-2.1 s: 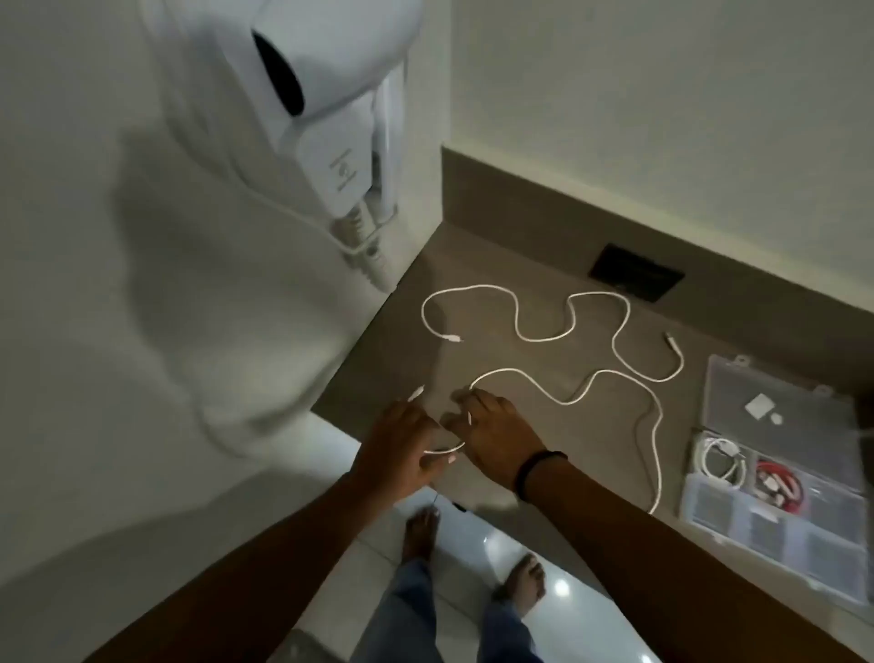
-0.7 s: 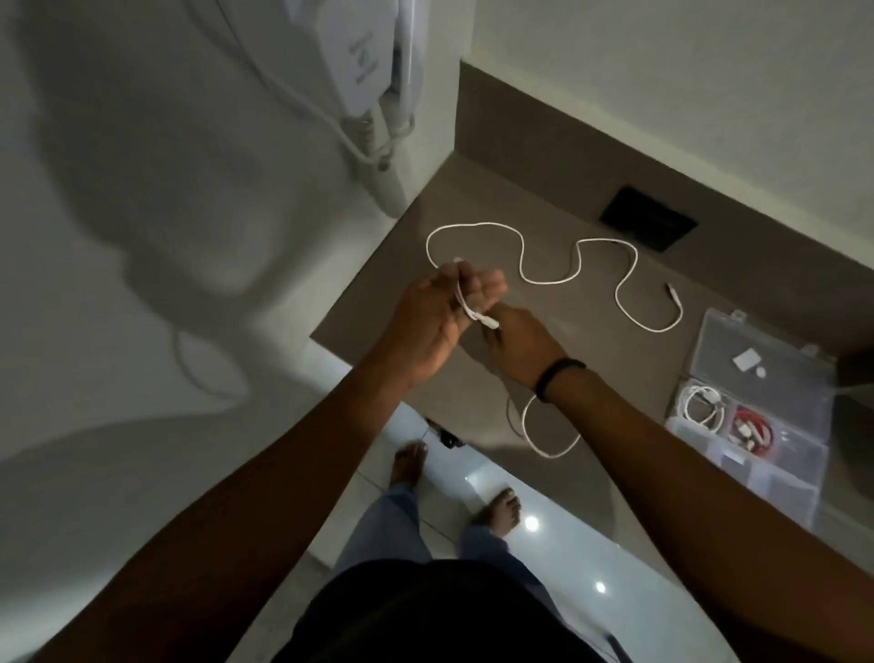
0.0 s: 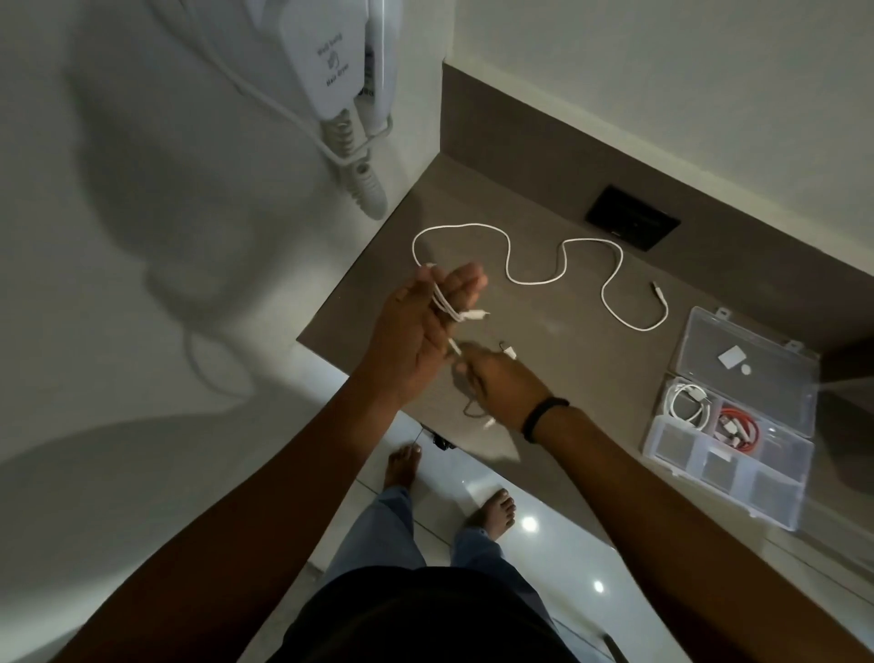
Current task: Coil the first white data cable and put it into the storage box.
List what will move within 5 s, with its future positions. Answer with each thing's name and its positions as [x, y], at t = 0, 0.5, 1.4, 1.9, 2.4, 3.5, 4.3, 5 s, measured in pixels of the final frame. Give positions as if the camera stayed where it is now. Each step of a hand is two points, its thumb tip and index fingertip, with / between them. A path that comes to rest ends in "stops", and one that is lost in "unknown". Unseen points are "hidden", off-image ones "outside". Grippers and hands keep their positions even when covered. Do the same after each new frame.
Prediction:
white data cable: [452, 312] [472, 340] [521, 388] [598, 430] [702, 445] [687, 452] stops
left hand: [436, 275]/[455, 283] [462, 319]/[472, 342] [507, 353]/[512, 374] [580, 409]/[585, 404] [677, 429]/[670, 422] [661, 457]/[663, 429] [668, 449]/[668, 427] [679, 459]/[659, 433]
right hand: [468, 371]/[454, 362] [496, 296]/[495, 307] [527, 380]/[513, 369] [606, 444]/[611, 423] [712, 450]/[719, 445] [690, 454]/[698, 447] [699, 470]/[695, 456] [700, 468]/[694, 457]

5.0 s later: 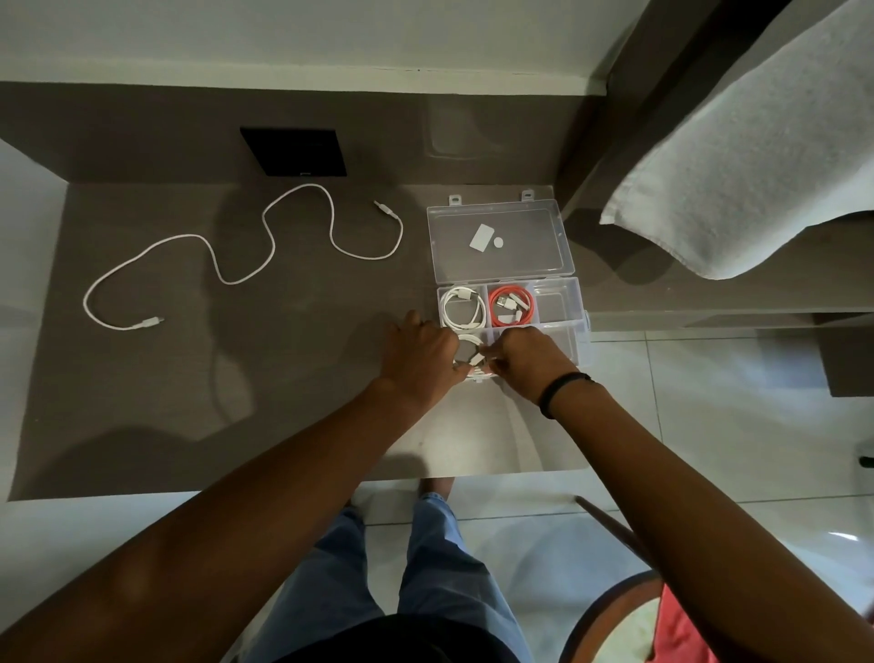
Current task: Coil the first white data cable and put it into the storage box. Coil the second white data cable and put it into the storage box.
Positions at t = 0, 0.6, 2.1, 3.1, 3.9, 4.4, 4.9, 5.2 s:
white data cable: [255, 272] [255, 272] [120, 318] [57, 338] [122, 338] [241, 349] [302, 356] [378, 362]
left hand: [468, 363]/[444, 348] [386, 367]/[382, 345] [39, 334]/[93, 345] outside [31, 328]/[87, 351] [148, 348]/[174, 364] [268, 350]/[286, 358] [349, 355]/[364, 368]
right hand: [491, 358]/[486, 349] [480, 357]/[475, 341] [28, 283]/[60, 282] [42, 427]/[48, 441] [38, 396]/[86, 388] [224, 348]/[199, 366] [295, 394]/[296, 353] [383, 393]/[364, 369]

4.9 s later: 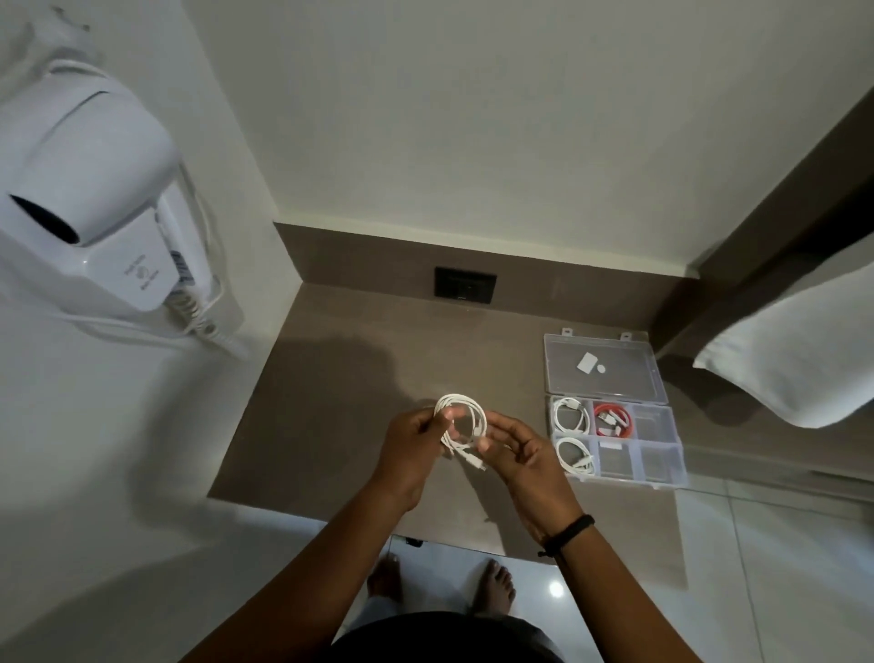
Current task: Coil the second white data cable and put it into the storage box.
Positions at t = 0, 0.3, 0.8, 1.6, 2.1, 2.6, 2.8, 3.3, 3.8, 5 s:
white data cable: [460, 424] [522, 438] [624, 457] [626, 457] [621, 454] [618, 450] [616, 451] [610, 450] [616, 453] [599, 448]
left hand: [455, 411]/[463, 420] [506, 426]/[518, 437] [604, 450]/[596, 448] [609, 468]/[601, 443] [608, 467]/[596, 437] [608, 458]/[595, 431] [604, 463]/[591, 433] [601, 463]/[592, 437] [600, 460]/[586, 441] [539, 358]/[554, 382]
right hand: [480, 443]/[481, 415] [536, 457]/[520, 438] [638, 477]/[635, 458] [637, 458]/[640, 447] [637, 468]/[637, 451] [627, 465]/[626, 451] [634, 459]/[630, 453] [618, 463]/[620, 448] [626, 457]/[622, 451] [651, 420]/[648, 400]

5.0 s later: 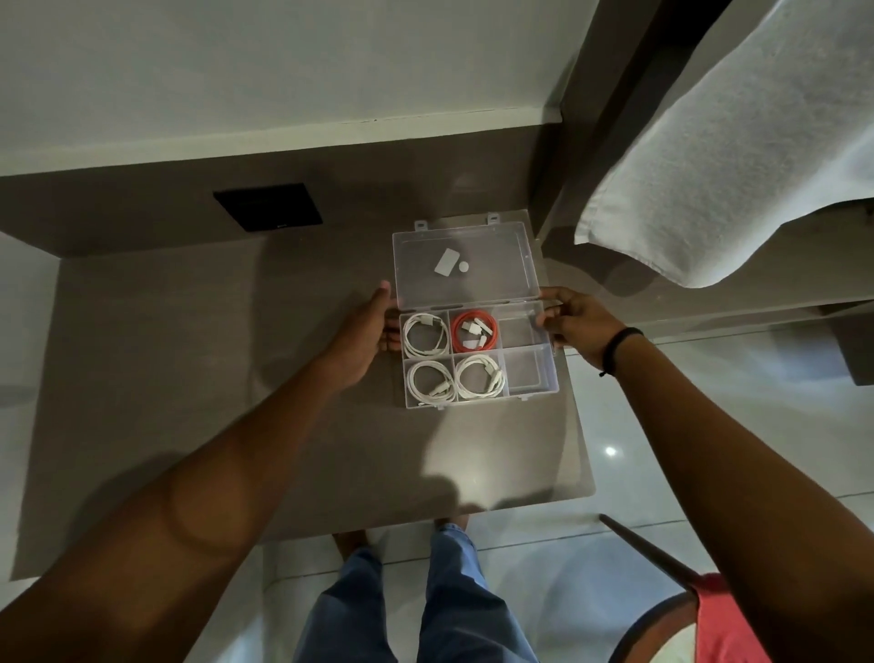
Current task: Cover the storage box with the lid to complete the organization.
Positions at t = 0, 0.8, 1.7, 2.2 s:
clear plastic storage box with hinged lid: [472, 312] [471, 365] [465, 355] [459, 277]
left hand: [385, 285]/[417, 308] [421, 375]/[425, 360] [443, 442]/[408, 381] [458, 364]/[412, 310]
right hand: [537, 322]/[531, 299] [520, 365]/[514, 340] [478, 448]/[522, 389] [479, 366]/[522, 301]

